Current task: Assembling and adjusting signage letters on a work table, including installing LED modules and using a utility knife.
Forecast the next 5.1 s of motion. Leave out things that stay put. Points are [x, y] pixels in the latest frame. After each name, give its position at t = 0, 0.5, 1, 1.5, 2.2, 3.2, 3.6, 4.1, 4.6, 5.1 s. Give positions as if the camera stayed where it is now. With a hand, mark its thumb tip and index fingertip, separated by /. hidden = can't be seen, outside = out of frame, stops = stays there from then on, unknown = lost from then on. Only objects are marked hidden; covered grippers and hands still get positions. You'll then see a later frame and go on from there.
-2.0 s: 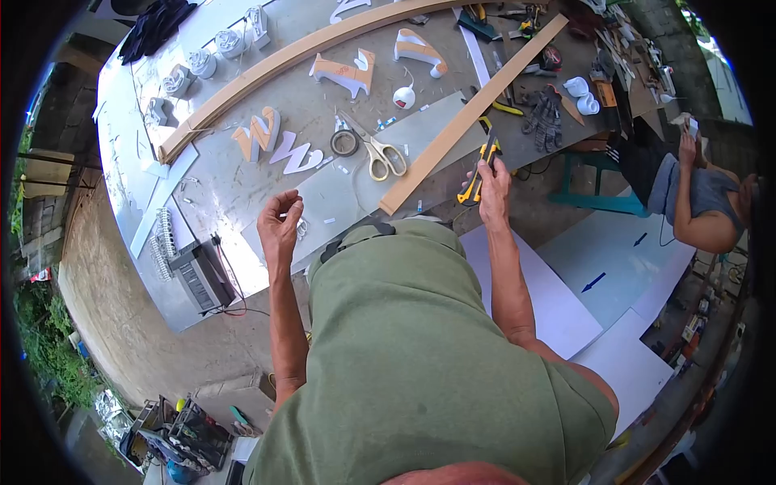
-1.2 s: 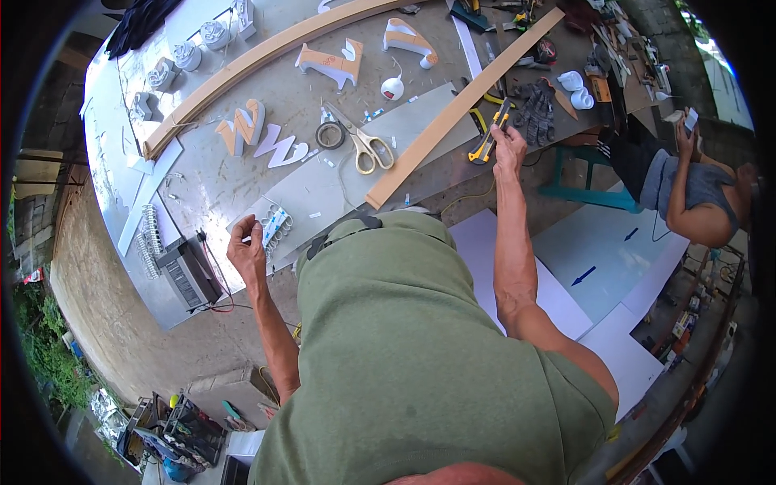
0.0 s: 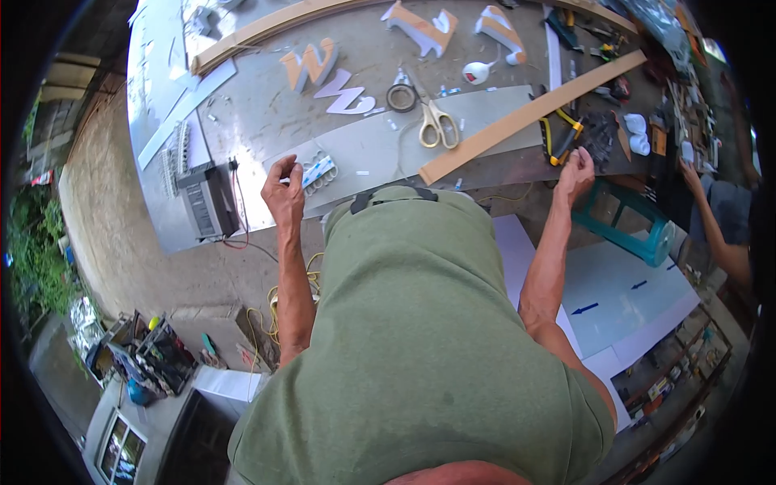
left hand: [297, 165]/[292, 157] [321, 186]/[306, 162] [315, 180]/[308, 162] [313, 177]/[308, 168] [316, 158]/[314, 161] [325, 146]/[320, 149] [327, 152]/[325, 151] [324, 157]/[324, 154] [329, 153]/[328, 153] [330, 156]/[328, 159]
right hand: [576, 150]/[580, 148] [467, 138]/[464, 128] [339, 169]/[334, 157] [330, 171]/[326, 158] [333, 159]/[337, 148] [330, 143]/[329, 137] [335, 148]/[332, 148] [332, 144]/[332, 138] [336, 149]/[330, 143] [337, 155]/[333, 147]

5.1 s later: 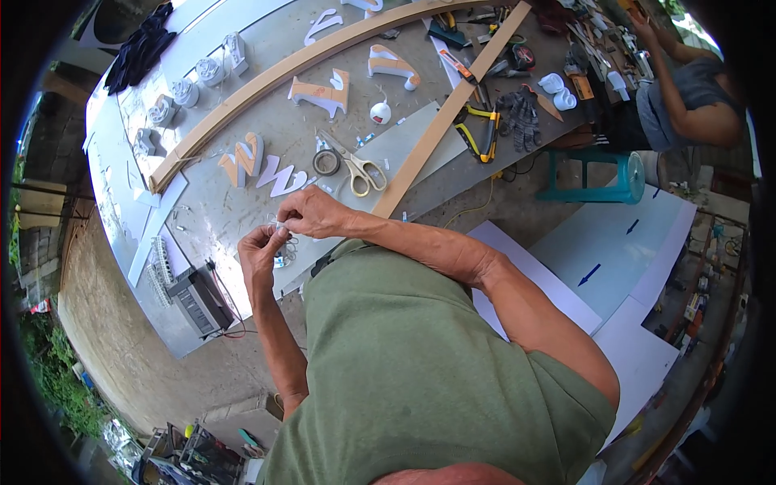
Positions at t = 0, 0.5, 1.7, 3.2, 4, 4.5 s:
string of white and blue LED modules: [280, 241] [290, 228] [297, 232] [310, 222] stops
left hand: [284, 229]/[285, 232] [290, 227]/[291, 228] [298, 234]/[299, 232] [312, 226]/[311, 223] [305, 226]/[307, 223] [311, 227]/[307, 221]
right hand: [289, 227]/[285, 221] [294, 220]/[292, 217] [302, 217]/[300, 214] [316, 219]/[317, 216] stops

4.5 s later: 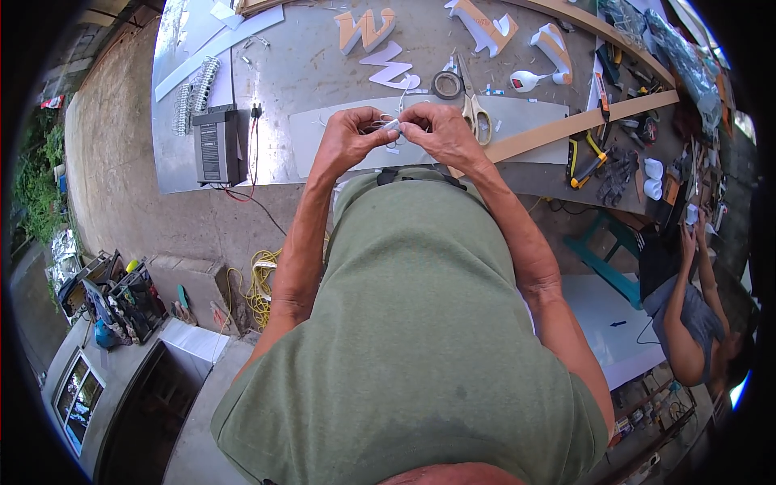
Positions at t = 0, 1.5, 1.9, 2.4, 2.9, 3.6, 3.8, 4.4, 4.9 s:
left hand: [397, 135]/[393, 127] [403, 132]/[393, 98] [402, 131]/[396, 92] [399, 139]/[399, 98] [392, 135]/[383, 93] [397, 132]/[391, 129] stops

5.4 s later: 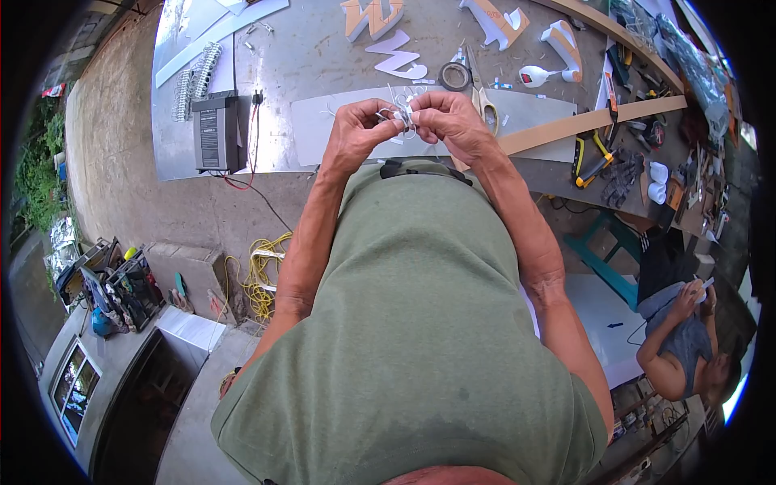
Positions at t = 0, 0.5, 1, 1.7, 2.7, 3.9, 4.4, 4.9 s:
string of white and blue LED modules: [403, 115] [405, 111] [399, 110] [400, 117] [389, 113] [382, 114] stops
left hand: [399, 123]/[399, 120] [383, 123]/[389, 103] [396, 113]/[393, 93] [399, 121]/[394, 118] [361, 122]/[351, 101] [367, 127]/[365, 119] [371, 115]/[358, 97] [375, 116]/[372, 115]
right hand: [415, 116]/[410, 113] [430, 99]/[433, 92] [405, 116]/[405, 113] [406, 124]/[408, 122] [428, 100]/[425, 96] [382, 133]/[379, 116] [382, 117]/[380, 115] [384, 113]/[382, 112]

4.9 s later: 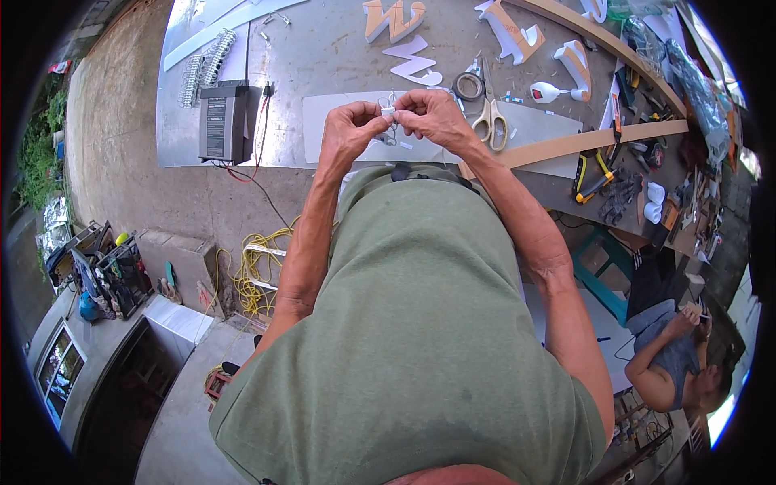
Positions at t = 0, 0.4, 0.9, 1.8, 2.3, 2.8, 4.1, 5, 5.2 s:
left hand: [388, 119]/[385, 117] [393, 116]/[391, 118] [393, 113]/[392, 107] [394, 116]/[395, 113] [390, 128]/[389, 108] [385, 118]/[382, 101] [398, 115]/[393, 110] [381, 119]/[381, 117] [344, 101]/[342, 96]
right hand: [397, 116]/[395, 115] [399, 114]/[402, 113] [404, 113]/[403, 108] [409, 118]/[407, 120] [413, 111]/[411, 113] [413, 116]/[414, 116] [404, 113]/[409, 109] [409, 116]/[409, 113] [414, 114]/[413, 110]

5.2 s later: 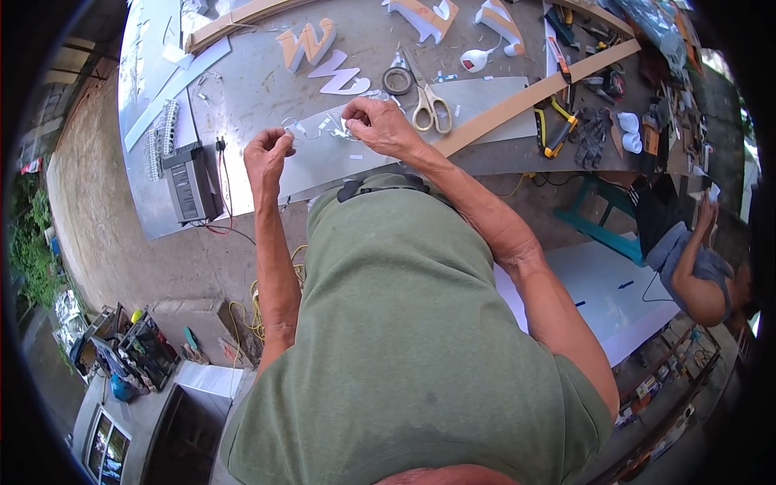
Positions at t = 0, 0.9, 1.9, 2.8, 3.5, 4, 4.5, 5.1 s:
yellow and black utility knife: [560, 137] [563, 131] [579, 143] [584, 135] [591, 86] [612, 86] [626, 90] [638, 89]
left hand: [287, 134]/[285, 130] [375, 181]/[382, 170] [536, 111]/[545, 110] [539, 94]/[553, 95] [538, 40]/[557, 47] [558, 36]/[571, 47] [576, 38]/[590, 53] [589, 25]/[606, 60]
right hand: [351, 125]/[351, 121] [549, 135]/[556, 142] [555, 130]/[530, 130] [568, 114]/[540, 114] [559, 111]/[547, 119] [578, 109]/[568, 119] [591, 114]/[579, 124] [606, 106]/[584, 115]

